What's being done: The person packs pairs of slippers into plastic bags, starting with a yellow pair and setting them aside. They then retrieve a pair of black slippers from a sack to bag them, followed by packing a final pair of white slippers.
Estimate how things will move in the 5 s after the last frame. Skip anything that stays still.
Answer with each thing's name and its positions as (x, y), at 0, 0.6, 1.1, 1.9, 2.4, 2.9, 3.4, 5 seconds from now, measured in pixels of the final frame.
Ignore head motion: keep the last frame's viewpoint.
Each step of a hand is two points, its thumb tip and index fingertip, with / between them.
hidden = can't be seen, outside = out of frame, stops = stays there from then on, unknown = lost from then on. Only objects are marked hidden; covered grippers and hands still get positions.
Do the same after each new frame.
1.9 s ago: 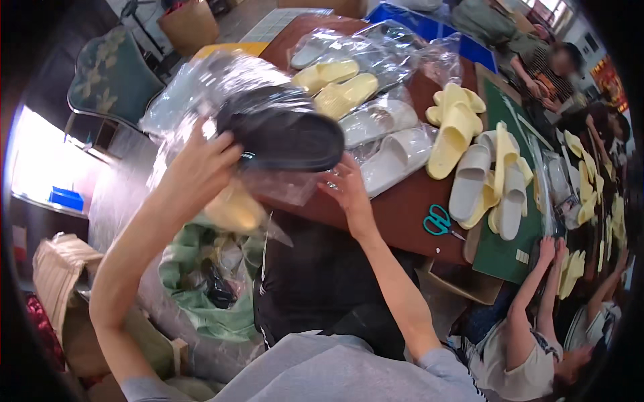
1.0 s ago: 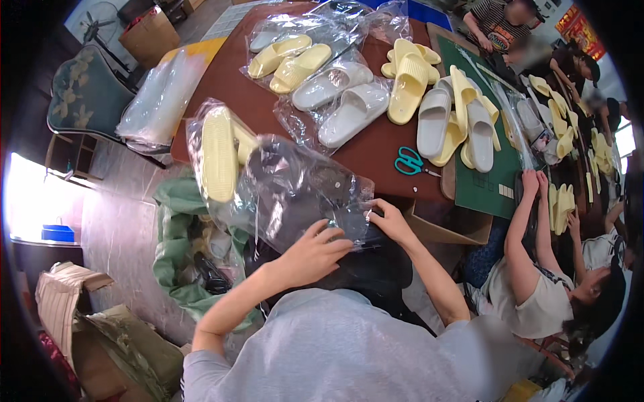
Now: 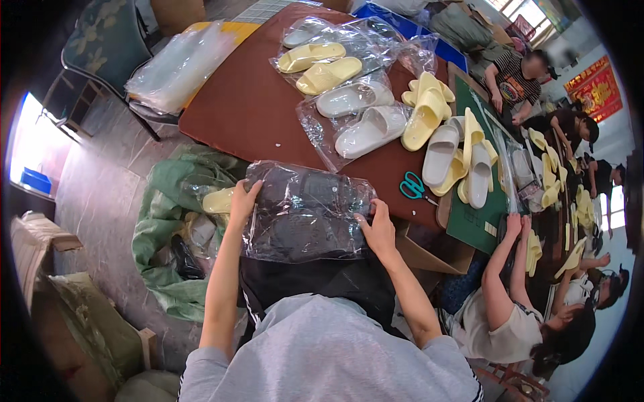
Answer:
pair of black slippers: (307, 214) (312, 210) (320, 211) (326, 218) (355, 202) (390, 206) (501, 151) hidden
clear plastic bag: (307, 211) (308, 209) (315, 215) (315, 212) (320, 195) (312, 181) (326, 175) (319, 196)
left hand: (256, 183)/(244, 180) (243, 192)/(246, 188) (259, 186)/(262, 177) (268, 162)/(276, 162) (251, 156)/(242, 150) (241, 193)/(245, 174) (256, 199)/(260, 184) (247, 213)/(247, 212)
right hand: (358, 215)/(372, 201) (363, 232)/(369, 214) (365, 225)/(375, 208) (372, 232)/(372, 223) (390, 227)/(390, 220) (423, 230)/(424, 224) (510, 188)/(510, 183) (306, 182)/(302, 158)

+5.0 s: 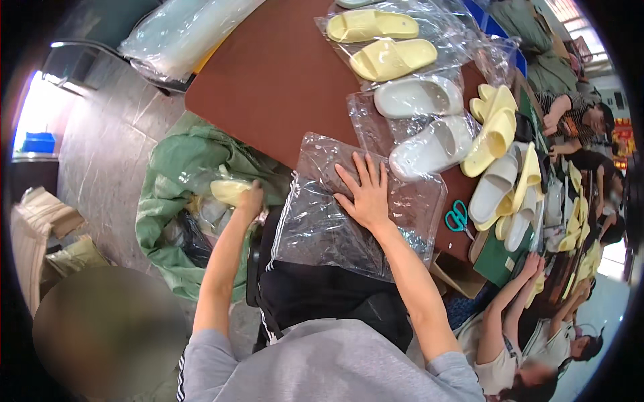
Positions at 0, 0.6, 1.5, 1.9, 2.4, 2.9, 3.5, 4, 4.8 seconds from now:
pair of yellow slippers: (230, 191) (177, 245) (378, 260) (366, 241) (363, 241) (365, 239) (392, 240) (530, 217) (527, 307)
clear plastic bag: (213, 185) (171, 227) (357, 219) (350, 211) (353, 210) (350, 203) (338, 199) (324, 198) (329, 213)
left hand: (258, 199)/(258, 196) (121, 252)/(110, 227) (305, 170)/(307, 138) (313, 241)/(312, 217) (309, 234)/(299, 206) (279, 182)/(269, 174) (268, 179)/(258, 186) (245, 187)/(236, 182) (251, 207)/(232, 181)
right hand: (339, 195)/(339, 166) (319, 212)/(319, 182) (418, 264)/(414, 259) (416, 236)/(410, 230) (392, 225)/(402, 208) (407, 220)/(409, 208) (409, 253)/(411, 242) (529, 238)/(531, 228) (425, 140)/(427, 134)

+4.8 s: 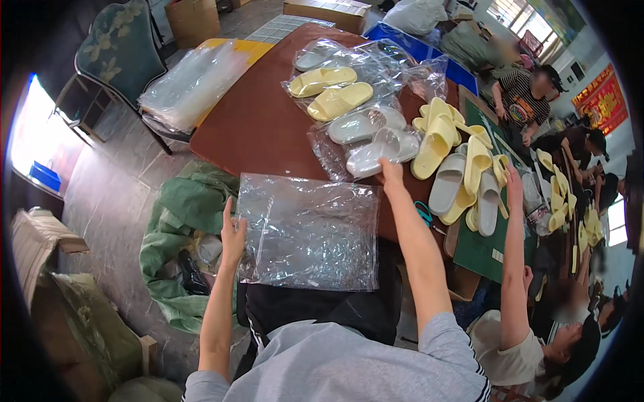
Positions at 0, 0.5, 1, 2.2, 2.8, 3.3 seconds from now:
clear plastic bag: (308, 231) (319, 230) (325, 231) stops
pair of white slippers: (374, 139) (410, 92) (316, 244) (320, 234) (325, 233) (444, 203)
clear plastic bag: (360, 143) (401, 89) (316, 242) (320, 235) (327, 233) (329, 224)
left hand: (243, 221)/(229, 199) (255, 217)/(259, 212) (250, 208)/(272, 216) (268, 199)/(269, 201) (266, 196)/(266, 200) (260, 195)/(260, 198)
right hand: (378, 159)/(382, 156) (459, 103)/(455, 92) (350, 187)/(344, 174) (375, 235)/(377, 213) (365, 254)/(367, 232) (481, 228)/(486, 216)

